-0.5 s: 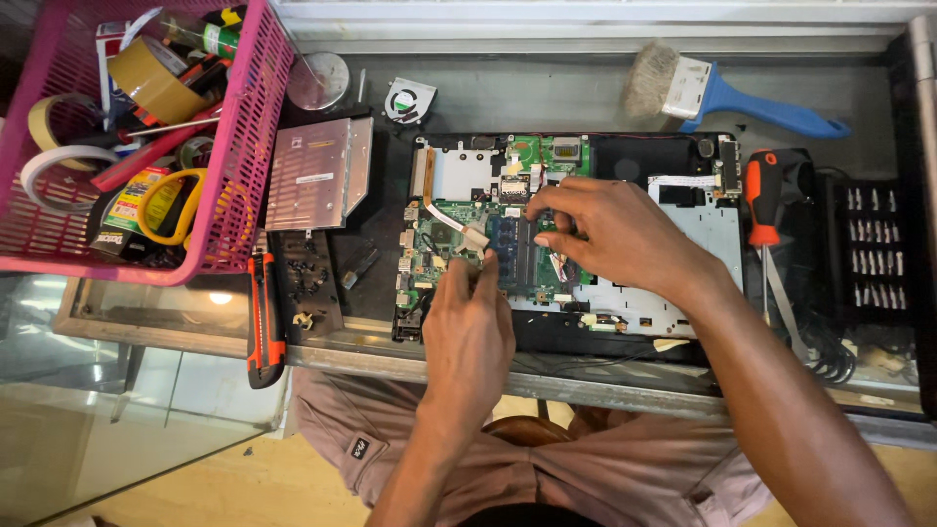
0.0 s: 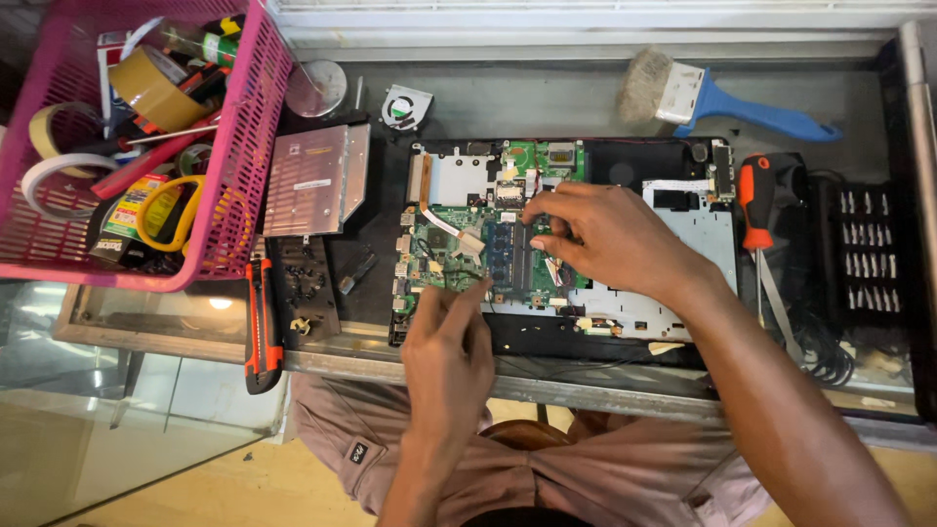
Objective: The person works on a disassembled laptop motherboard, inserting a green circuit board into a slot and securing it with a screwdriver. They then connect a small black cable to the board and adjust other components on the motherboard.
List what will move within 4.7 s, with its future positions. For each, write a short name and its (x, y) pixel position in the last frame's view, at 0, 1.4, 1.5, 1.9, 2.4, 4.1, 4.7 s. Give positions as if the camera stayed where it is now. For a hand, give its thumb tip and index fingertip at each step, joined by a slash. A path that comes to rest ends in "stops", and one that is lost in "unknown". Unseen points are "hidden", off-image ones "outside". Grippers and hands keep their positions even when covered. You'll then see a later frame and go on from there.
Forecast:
thin black cable: (515, 351) (519, 366) (520, 368) (519, 365) (507, 362) (556, 374) (579, 370)
left hand: (474, 312)/(487, 280) (461, 300)/(477, 284) (462, 292)/(471, 284) (480, 310)/(474, 317) (443, 321)/(444, 324) (508, 386)/(518, 380) (518, 375)/(523, 353)

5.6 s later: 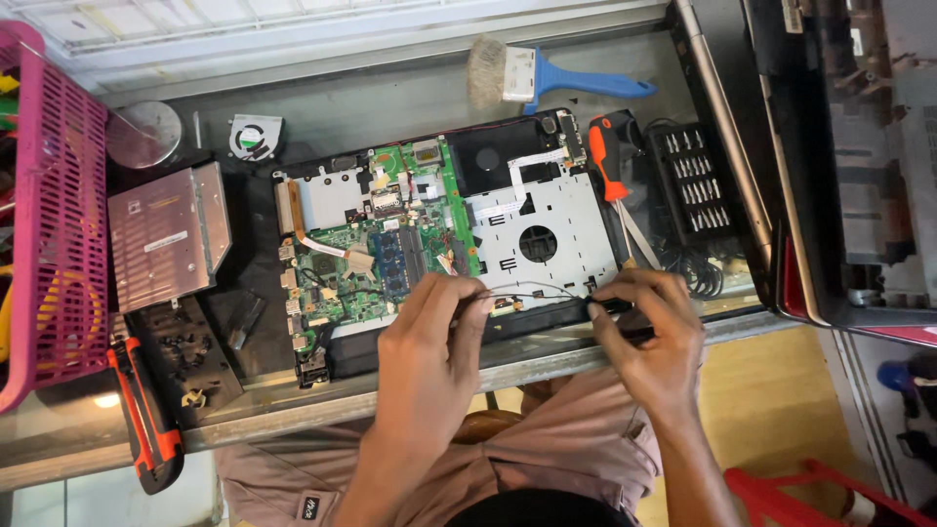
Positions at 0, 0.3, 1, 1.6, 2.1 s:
thin black cable: (533, 284) (537, 290) (574, 286) (588, 292) (565, 291)
left hand: (482, 300)/(479, 301) (496, 317)/(476, 260) (533, 305)/(543, 290) (541, 309)/(564, 303) (504, 328)/(537, 299)
right hand: (594, 308)/(598, 295) (600, 300)/(605, 286) (592, 296)/(606, 288) (613, 295)/(614, 285) (598, 296)/(592, 288)

